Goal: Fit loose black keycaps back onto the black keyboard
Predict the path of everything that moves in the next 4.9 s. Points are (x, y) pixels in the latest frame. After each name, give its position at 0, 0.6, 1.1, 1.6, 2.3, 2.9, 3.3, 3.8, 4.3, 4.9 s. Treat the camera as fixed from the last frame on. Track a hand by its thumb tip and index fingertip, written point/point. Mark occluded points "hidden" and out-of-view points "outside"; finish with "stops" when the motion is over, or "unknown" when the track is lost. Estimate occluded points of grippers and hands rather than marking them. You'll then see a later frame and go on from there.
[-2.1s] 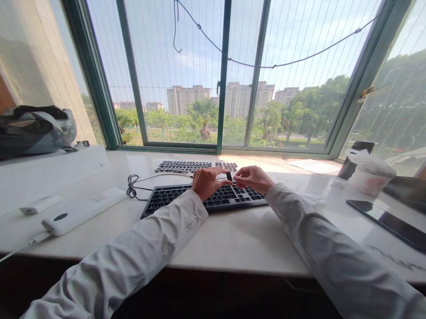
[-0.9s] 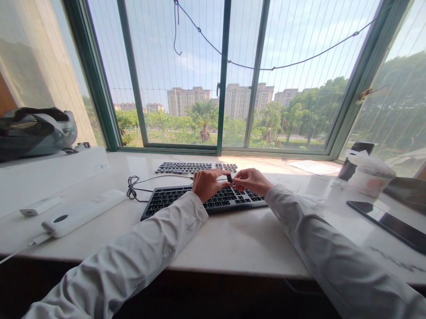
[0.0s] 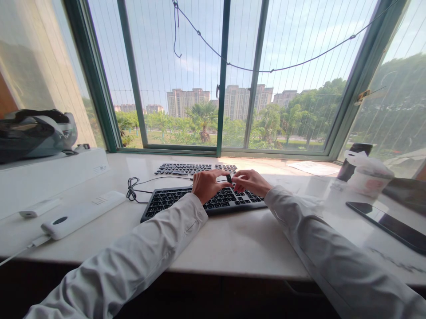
long black keycap: (229, 178) (230, 179) (230, 179) (229, 179) (229, 177) (230, 177) (231, 178) (230, 178) (233, 178) (237, 180)
right hand: (230, 181)/(232, 182) (232, 177)/(233, 183) (232, 176)/(232, 180) (229, 175)/(228, 183) (231, 173)/(226, 180) (234, 177)/(229, 182) (234, 179)/(229, 182) (233, 178)/(228, 180) (236, 178)/(232, 178) (240, 179)/(237, 177)

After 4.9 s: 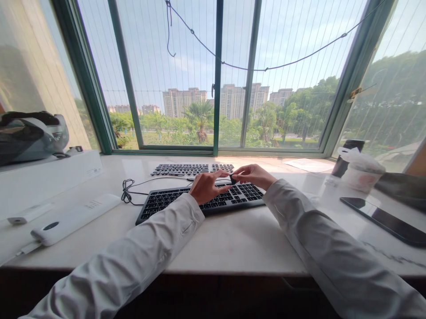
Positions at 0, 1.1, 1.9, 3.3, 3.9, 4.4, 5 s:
long black keycap: (233, 179) (262, 193) stops
left hand: (231, 187)/(229, 175) (231, 197)/(232, 191) (231, 197)/(232, 192) stops
right hand: (236, 177)/(233, 176) (261, 192)/(261, 192) (264, 194)/(257, 188) (264, 199)/(258, 192) (264, 199)/(259, 192) (264, 201)/(258, 192) (264, 195)/(258, 190)

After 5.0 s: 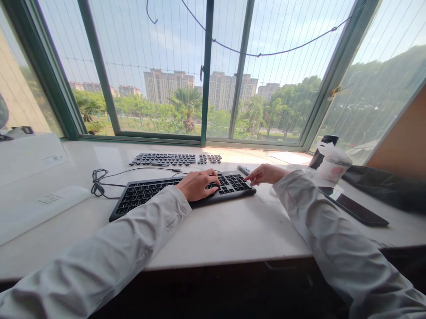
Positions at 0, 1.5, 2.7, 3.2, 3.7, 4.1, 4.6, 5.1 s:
long black keycap: hidden hidden hidden (216, 152) (213, 152) (216, 147) (244, 139) (301, 162)
left hand: (218, 188)/(219, 186) (225, 195)/(217, 186) (220, 181)/(211, 183) (217, 180)/(208, 183) (213, 178)/(206, 181) (211, 176)/(202, 181) (203, 168)/(194, 176) (198, 165)/(188, 173)
right hand: (251, 186)/(245, 180) (240, 187)/(252, 195) (233, 164)/(240, 169) unknown

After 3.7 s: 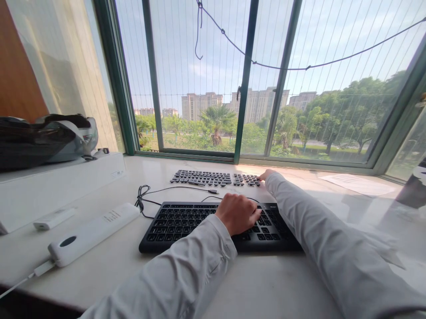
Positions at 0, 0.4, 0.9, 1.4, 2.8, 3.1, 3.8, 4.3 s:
long black keycap: (260, 179) (266, 175) (364, 195) outside outside outside hidden hidden
left hand: (261, 211)/(250, 213) (258, 208)/(246, 212) (248, 197)/(235, 204) (241, 193)/(229, 200) (288, 202)/(274, 205) (288, 203)/(274, 205) stops
right hand: (255, 178)/(264, 176) (260, 176)/(269, 174) (279, 183)/(282, 187) (284, 202)/(282, 199) (280, 212)/(278, 210) (280, 211)/(282, 210) (284, 217)/(284, 215) (286, 218)/(285, 214)

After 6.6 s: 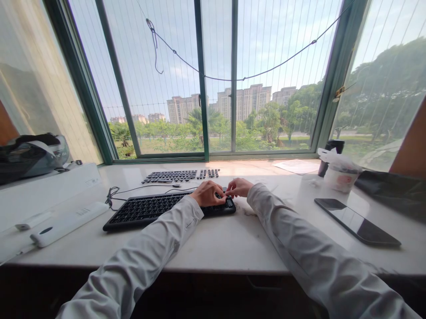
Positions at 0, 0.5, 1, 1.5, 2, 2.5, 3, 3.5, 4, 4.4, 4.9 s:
left hand: (225, 198)/(226, 200) (225, 198)/(225, 200) (225, 197)/(225, 199) (223, 194)/(224, 196) (222, 191)/(221, 192) (224, 196)/(226, 196) (224, 197)/(223, 196) (225, 198)/(224, 199) (227, 199)/(224, 200) (218, 185)/(217, 186) (215, 185)/(214, 187)
right hand: (226, 195)/(228, 195) (225, 195)/(227, 194) (225, 195)/(227, 195) (226, 196)/(228, 195) (228, 199)/(226, 194) (228, 199)/(227, 194) (226, 194)/(226, 192) (226, 194)/(227, 194) (226, 195)/(227, 194) (225, 187)/(227, 186) (231, 195)/(234, 194)

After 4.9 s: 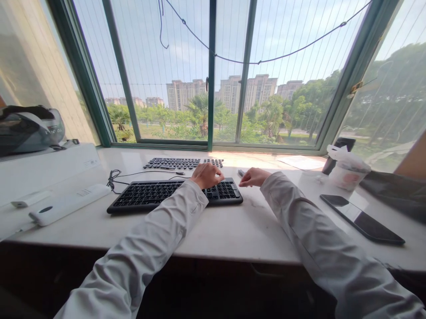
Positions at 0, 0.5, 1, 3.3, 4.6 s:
small black keycap: hidden hidden hidden (227, 169) (230, 183)
right hand: (237, 186)/(240, 186) (233, 187)/(236, 188) (240, 196)/(246, 198) (228, 170)/(227, 170) (235, 184)/(233, 188)

